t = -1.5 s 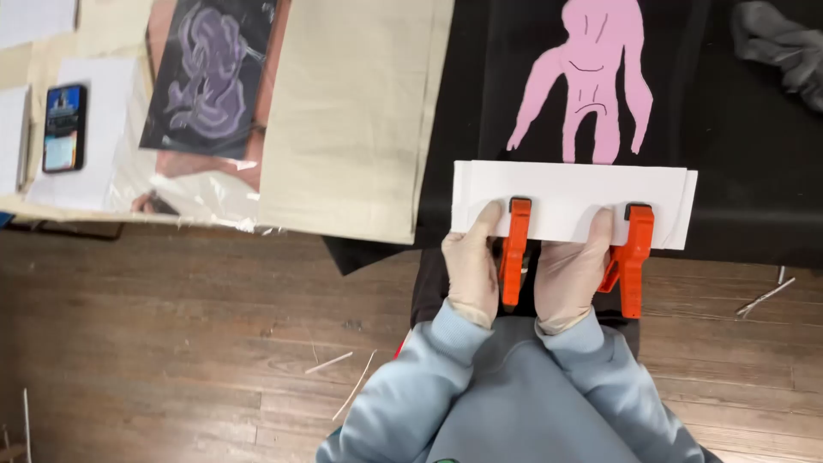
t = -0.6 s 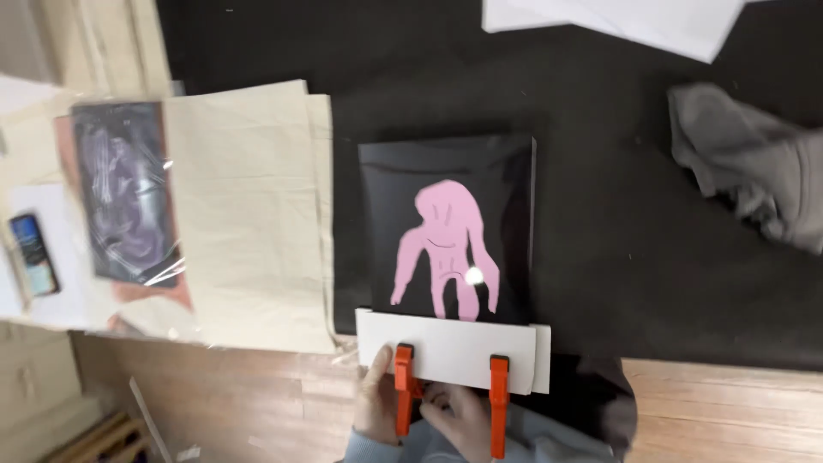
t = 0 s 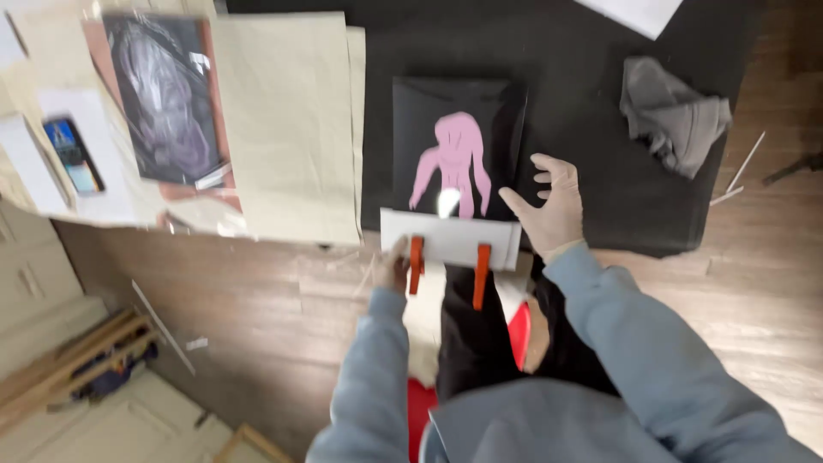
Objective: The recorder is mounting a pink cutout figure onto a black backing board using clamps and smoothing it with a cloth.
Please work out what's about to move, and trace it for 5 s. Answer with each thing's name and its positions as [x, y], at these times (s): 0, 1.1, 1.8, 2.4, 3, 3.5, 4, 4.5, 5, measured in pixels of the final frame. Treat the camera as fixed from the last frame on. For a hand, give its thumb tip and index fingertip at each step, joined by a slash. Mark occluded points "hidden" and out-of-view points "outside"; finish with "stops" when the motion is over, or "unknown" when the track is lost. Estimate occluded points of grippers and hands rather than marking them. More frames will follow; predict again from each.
orange spring clamp: [482, 274] [476, 263] [476, 263] [476, 263] [476, 263] [476, 263] [476, 263] [481, 256] [483, 259]
left hand: [403, 250]/[404, 245] [423, 131]/[389, 111] [424, 130]/[389, 112] [425, 134]/[387, 115] [434, 160]/[394, 118] [458, 177]/[458, 146] [461, 186]/[459, 147] [466, 188]/[458, 139] [463, 180]/[456, 142]
right hand: [503, 196]/[533, 161] [483, 153]/[521, 112] [488, 147]/[523, 115] [488, 147]/[520, 115] [483, 152]/[514, 119] [483, 151]/[516, 118] [525, 253]/[525, 257] [464, 275]/[479, 262] [471, 272]/[475, 278]

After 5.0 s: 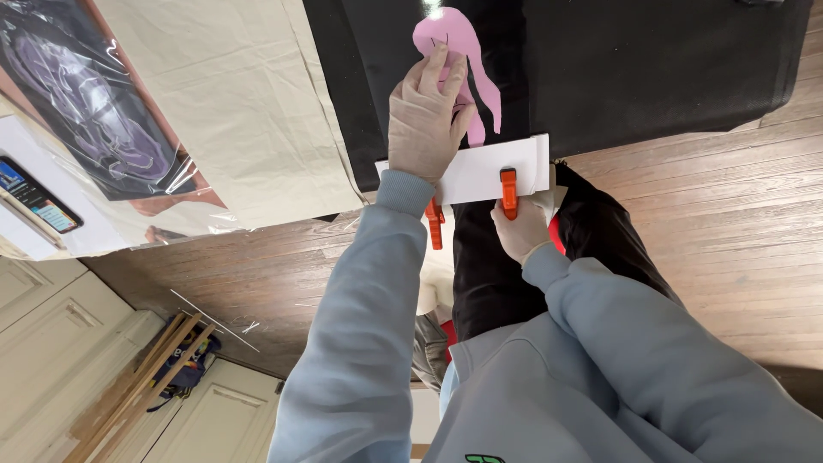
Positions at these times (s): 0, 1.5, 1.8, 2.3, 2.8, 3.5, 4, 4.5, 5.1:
orange spring clamp: [435, 223] [435, 223] [435, 223] [435, 223] [434, 214] [434, 203] [439, 206] [391, 266] [283, 127]
orange spring clamp: [509, 192] [522, 232] [619, 144] [629, 64] stops
left hand: [474, 106]/[458, 56] [477, 110]/[458, 54] [462, 105]/[455, 54] [458, 102]/[455, 57] [460, 109]/[458, 62] [453, 213]/[441, 210] [455, 211]/[442, 206] [407, 269]/[390, 259] [437, 211]/[412, 150]
right hand: [496, 208]/[501, 212] [514, 249]/[522, 247] [597, 166]/[654, 135] [519, 165]/[521, 117] [477, 68]/[469, 26] [484, 77]/[479, 49] [483, 92]/[483, 45] [487, 90]/[488, 46] [487, 90]/[482, 41]

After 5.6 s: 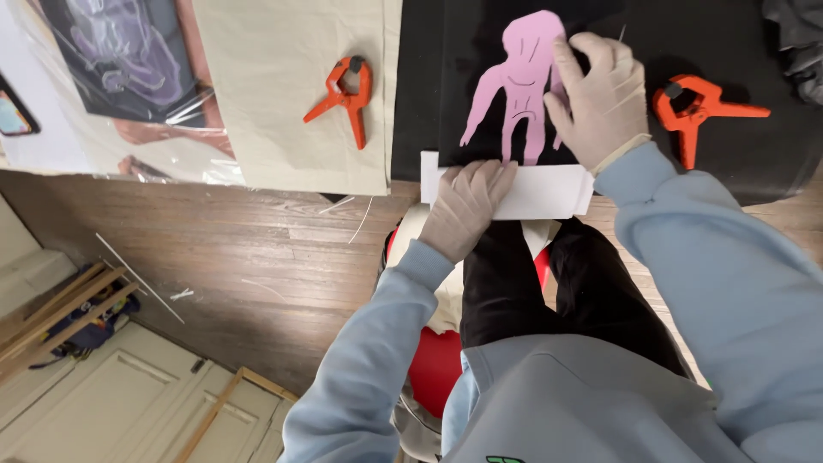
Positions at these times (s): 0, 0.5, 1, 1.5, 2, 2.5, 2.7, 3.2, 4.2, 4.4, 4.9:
white cardboard strip: [517, 192] [289, 53] [290, 72] stops
left hand: [486, 198]/[509, 160] [315, 103]/[250, 45] [489, 206]/[497, 142] [486, 206]/[497, 145] [491, 200]/[499, 146] [490, 202]/[498, 146] [490, 200]/[499, 146] [491, 198]/[497, 145] [493, 179]/[499, 125] [485, 149]/[497, 116] [502, 131]/[502, 96]
right hand: [550, 97]/[561, 46] [551, 93]/[562, 42] [556, 79]/[562, 44] [577, 110]/[611, 86] [585, 111]/[614, 88] [586, 108]/[613, 88] [587, 111]/[614, 89] [585, 108]/[614, 85] [579, 119]/[587, 97] [576, 116]/[583, 94] [570, 120]/[579, 95]

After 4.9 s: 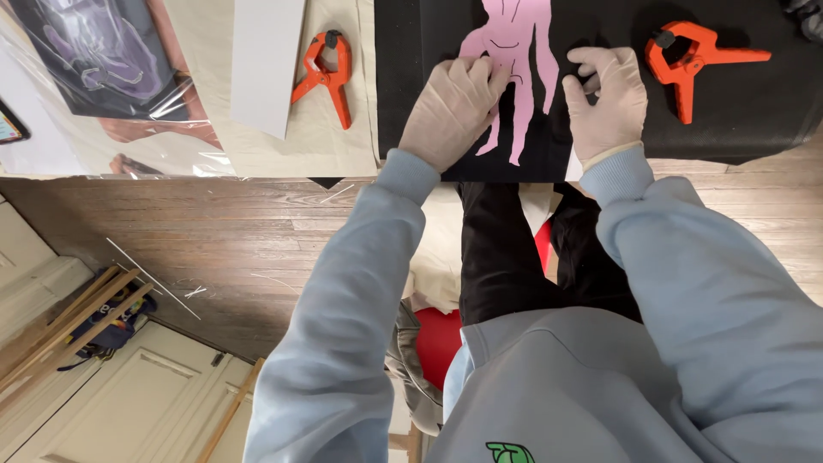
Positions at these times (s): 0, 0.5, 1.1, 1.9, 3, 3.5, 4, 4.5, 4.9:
black sheet with pink figure: [509, 54] [487, 99] stops
white cardboard strip: [267, 58] [267, 58] [267, 58] [223, 45] [481, 134] [478, 144] [482, 143] [477, 157] [486, 148]
left hand: [493, 100]/[491, 62] [488, 122]/[506, 47] [485, 129]/[496, 84] [504, 139]/[510, 110] [464, 59]/[485, 31] [475, 108]/[481, 34] [476, 105]/[487, 31] [476, 101]/[485, 54] [491, 167]/[471, 166]
right hand: [564, 84]/[573, 57] [574, 72]/[570, 68] [424, 32]/[406, 19] [396, 32]/[401, 2] [533, 164]/[516, 125] [532, 164]/[514, 128] [532, 164]/[515, 129] [531, 172]/[515, 136] [528, 177]/[511, 138]

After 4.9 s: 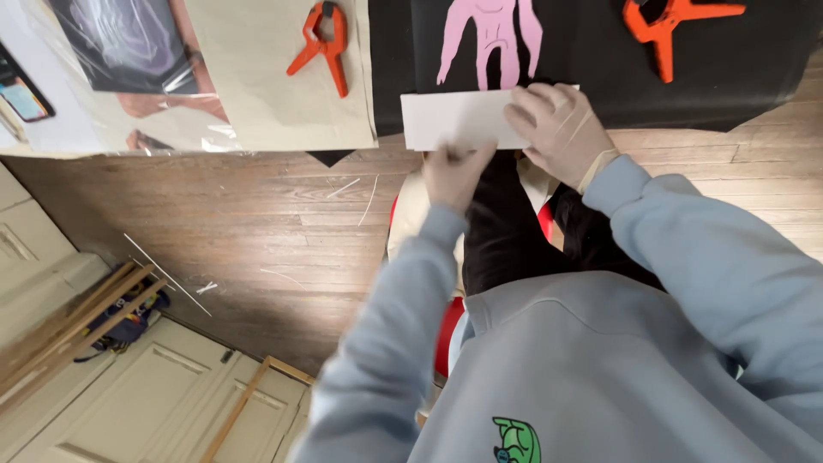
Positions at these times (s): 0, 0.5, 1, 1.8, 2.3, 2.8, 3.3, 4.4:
white cardboard strip: [485, 120] [476, 132] [476, 135] [478, 132] [473, 129] [474, 129] [476, 133] [480, 138]
orange spring clamp: [669, 21] [669, 21] [669, 21] [646, 35] [603, 166] [523, 191] [519, 165] [514, 172]
left hand: [490, 145]/[471, 146] [476, 137]/[470, 140] [477, 137]/[472, 143] [475, 136]/[469, 141] [472, 133]/[465, 138] [474, 134]/[468, 140] [474, 135]/[468, 144] [481, 140]/[475, 145]
right hand: [526, 151]/[509, 111] [516, 159]/[500, 120] [470, 86]/[464, 12] [613, 108]/[682, 22] [593, 215]/[614, 170] [516, 231]/[517, 204] [511, 204]/[513, 180] [571, 159]/[568, 161]

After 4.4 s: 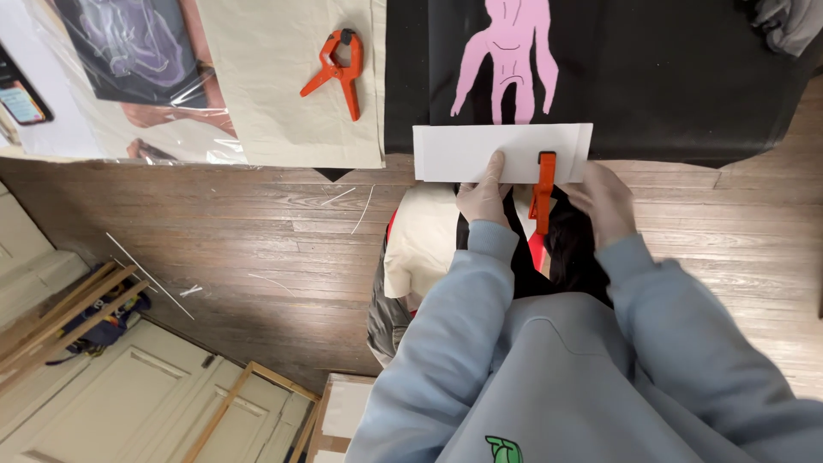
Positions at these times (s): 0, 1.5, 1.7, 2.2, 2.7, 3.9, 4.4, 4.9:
black sheet with pink figure: [512, 57] [512, 57] [512, 57] [512, 57] [512, 57] [474, 25] [492, 16] [482, 19]
white cardboard strip: [499, 153] [496, 160] [492, 143] [456, 86] [449, 103] [460, 133] [476, 136] [470, 133]
white cardboard strip: [584, 150] hidden hidden hidden hidden [543, 133] [560, 128] [554, 126]
orange spring clamp: [338, 72] [320, 153] [324, 241] [411, 168] [413, 160] [425, 169] [439, 174] [436, 171]
orange spring clamp: [544, 190] [544, 190] [544, 190] [544, 190] [544, 190] [501, 160] [517, 157] [512, 154]
left hand: [499, 155]/[489, 158] [502, 166]/[497, 168] [488, 147]/[486, 149] [505, 111]/[497, 109] [496, 133]/[501, 118] [464, 139]/[456, 142] [476, 137]/[468, 145] [473, 139]/[463, 146]
right hand: [587, 178]/[582, 178] [338, 166]/[283, 169] [341, 257]/[312, 250] [419, 243]/[422, 226] [432, 238]/[429, 216] outside unknown

